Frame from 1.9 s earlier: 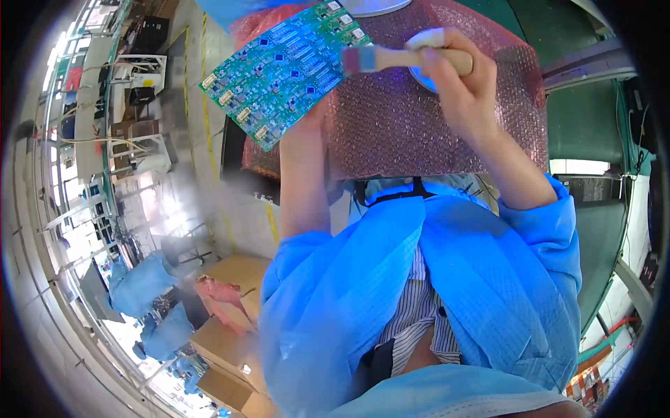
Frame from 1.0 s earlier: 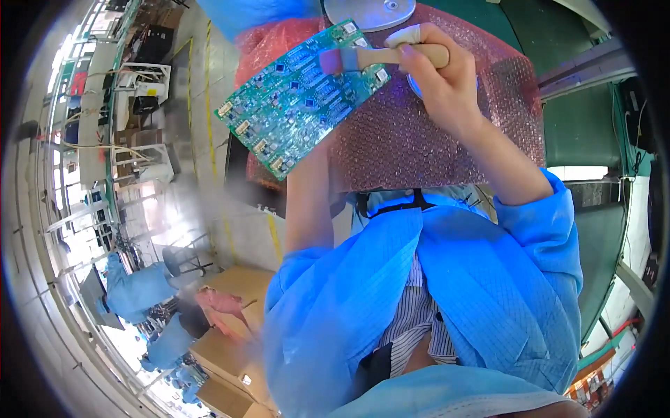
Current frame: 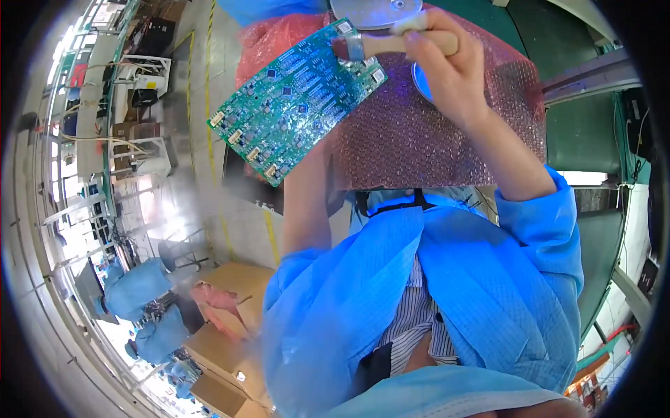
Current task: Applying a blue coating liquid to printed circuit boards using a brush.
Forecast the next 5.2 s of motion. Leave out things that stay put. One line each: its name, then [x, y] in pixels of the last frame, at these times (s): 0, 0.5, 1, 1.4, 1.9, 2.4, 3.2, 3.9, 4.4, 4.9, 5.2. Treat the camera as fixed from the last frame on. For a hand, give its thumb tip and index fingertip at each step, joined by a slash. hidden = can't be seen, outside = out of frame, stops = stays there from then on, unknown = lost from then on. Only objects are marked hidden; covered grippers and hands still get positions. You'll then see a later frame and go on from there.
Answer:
large green circuit board panel: [296, 100] [291, 103] [296, 108] hidden hidden hidden [283, 104] [289, 104] [289, 100] [313, 105] [326, 119]
wooden-handled flat brush: [392, 45] [417, 82] [386, 44] [394, 77] [386, 40] [389, 76] [408, 99] [412, 87] [398, 104] [401, 81] [407, 75]
right hand: [411, 39]/[400, 32] [428, 70]/[415, 65] [408, 41]/[405, 38] [405, 73]/[398, 69] [402, 37]/[398, 33] [398, 75]/[390, 69] [419, 92]/[408, 87] [427, 87]/[412, 79] [436, 94]/[420, 86] [445, 69]/[431, 61] [449, 62]/[441, 62]

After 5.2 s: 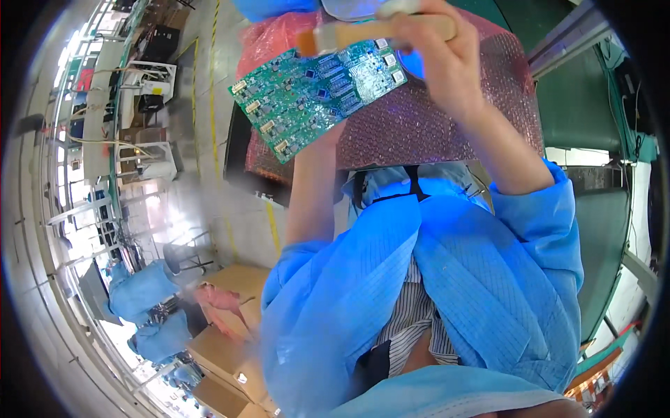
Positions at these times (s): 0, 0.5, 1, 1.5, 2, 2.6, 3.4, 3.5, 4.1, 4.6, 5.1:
large green circuit board panel: [314, 95] [313, 91] [310, 81] [324, 82] [340, 92] [310, 89] [564, 117] [569, 103] [565, 97] stops
wooden-handled flat brush: [373, 32] [406, 57] [396, 95] [395, 99] [422, 34] [436, 86] [607, 213] [604, 218] [594, 208] [587, 181] [541, 115]
left hand: [294, 79]/[316, 57] [294, 85]/[316, 63] [305, 81]/[320, 61] [311, 84]/[336, 63] [317, 81]/[341, 62] [301, 84]/[318, 64] [567, 136]/[576, 123] [569, 109]/[573, 91] [559, 116]/[565, 106] [517, 118]/[543, 118] [291, 132]/[294, 129]
right hand: [409, 17]/[401, 18] [416, 56]/[401, 48] [414, 97]/[400, 90] [430, 85]/[413, 78] [427, 30]/[413, 24] [456, 87]/[445, 80] [612, 243]/[613, 233] [608, 248]/[609, 238] [603, 236]/[603, 226] [601, 210]/[599, 201] [568, 133]/[561, 123]

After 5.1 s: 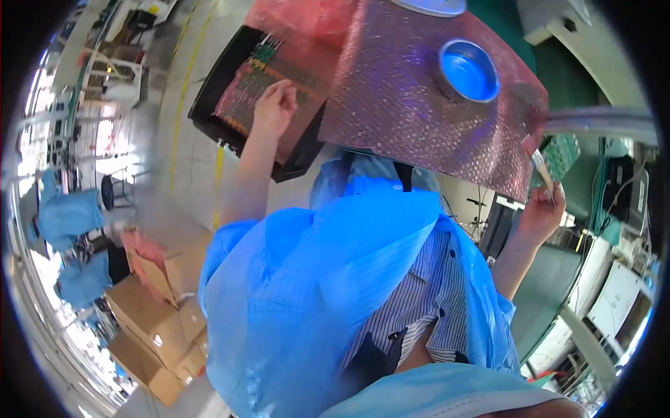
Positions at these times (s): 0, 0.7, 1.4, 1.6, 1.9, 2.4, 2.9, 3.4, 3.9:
wooden-handled flat brush: [541, 167] [565, 123] [563, 122] [561, 116] [561, 115] [555, 112] [555, 116] [530, 110] [518, 146]
pair of narrow green display boards: hidden hidden hidden hidden hidden hidden hidden [223, 79] [384, 70]
single narrow green circuit board: hidden hidden hidden hidden hidden hidden hidden [211, 98] [354, 99]
crumpled pink bubble wrap sheet: [301, 18] [301, 18] [313, 21] [317, 24] [315, 20] [316, 25] [301, 30] [265, 38] [265, 38]
left hand: [287, 86]/[291, 84] [283, 43]/[276, 37] [280, 43]/[271, 34] [280, 49]/[274, 40] [281, 45]/[274, 40] [288, 39]/[278, 38] [262, 48]/[255, 43] [227, 89]/[225, 81] [380, 78]/[376, 67]
right hand: [560, 192]/[556, 181] [584, 139]/[579, 135] [583, 136]/[578, 132] [583, 130]/[577, 123] [583, 131]/[576, 122] [580, 129]/[574, 121] [578, 135]/[574, 129] [559, 130]/[553, 123] [548, 166]/[544, 158]

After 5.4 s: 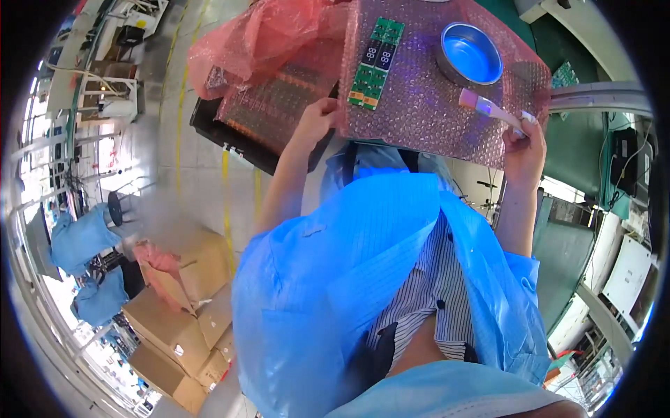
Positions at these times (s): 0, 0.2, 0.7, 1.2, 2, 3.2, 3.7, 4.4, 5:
wooden-handled flat brush: [494, 111] [493, 112] [511, 117] [513, 109] [511, 102] [504, 79] [495, 71] [524, 81] [530, 85]
single narrow green circuit board: hidden hidden hidden hidden [384, 106] [408, 107] [357, 65] [421, 83] [432, 76]
left hand: [342, 113]/[342, 104] [347, 110]/[340, 98] [372, 116]/[375, 105] [392, 116]/[396, 105] [374, 125]/[371, 107] [395, 117]/[417, 112] [342, 57]/[365, 58] [403, 66]/[429, 81] [423, 67]/[444, 84]
right hand: [527, 121]/[522, 113] [528, 122]/[522, 114] [542, 127]/[535, 116] [548, 119]/[538, 109] [548, 119]/[541, 109] [531, 82]/[526, 77] [514, 68]/[509, 64] [549, 86]/[544, 79] [554, 88]/[548, 81]

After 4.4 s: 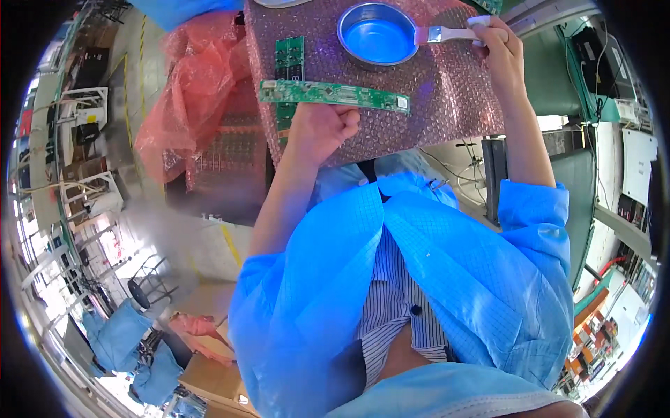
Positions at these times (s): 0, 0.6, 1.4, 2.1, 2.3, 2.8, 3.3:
wooden-handled flat brush: [448, 34] [455, 36] [365, 82] [411, 88] [389, 81] [401, 70] [382, 74]
single narrow green circuit board: [335, 95] [343, 83] [362, 88] [352, 89] [354, 93] [338, 84] [300, 87]
left hand: [310, 87]/[342, 90] [328, 78]/[359, 84] [346, 77]/[377, 87] [333, 82]/[369, 86] [332, 81]/[366, 89] [323, 82]/[355, 80] [291, 82]/[311, 69]
right hand: [477, 27]/[469, 22] [483, 27]/[474, 22] [400, 96]/[386, 83] [436, 93]/[425, 82] [429, 88]/[417, 78] [429, 62]/[412, 55] [424, 69]/[403, 62]

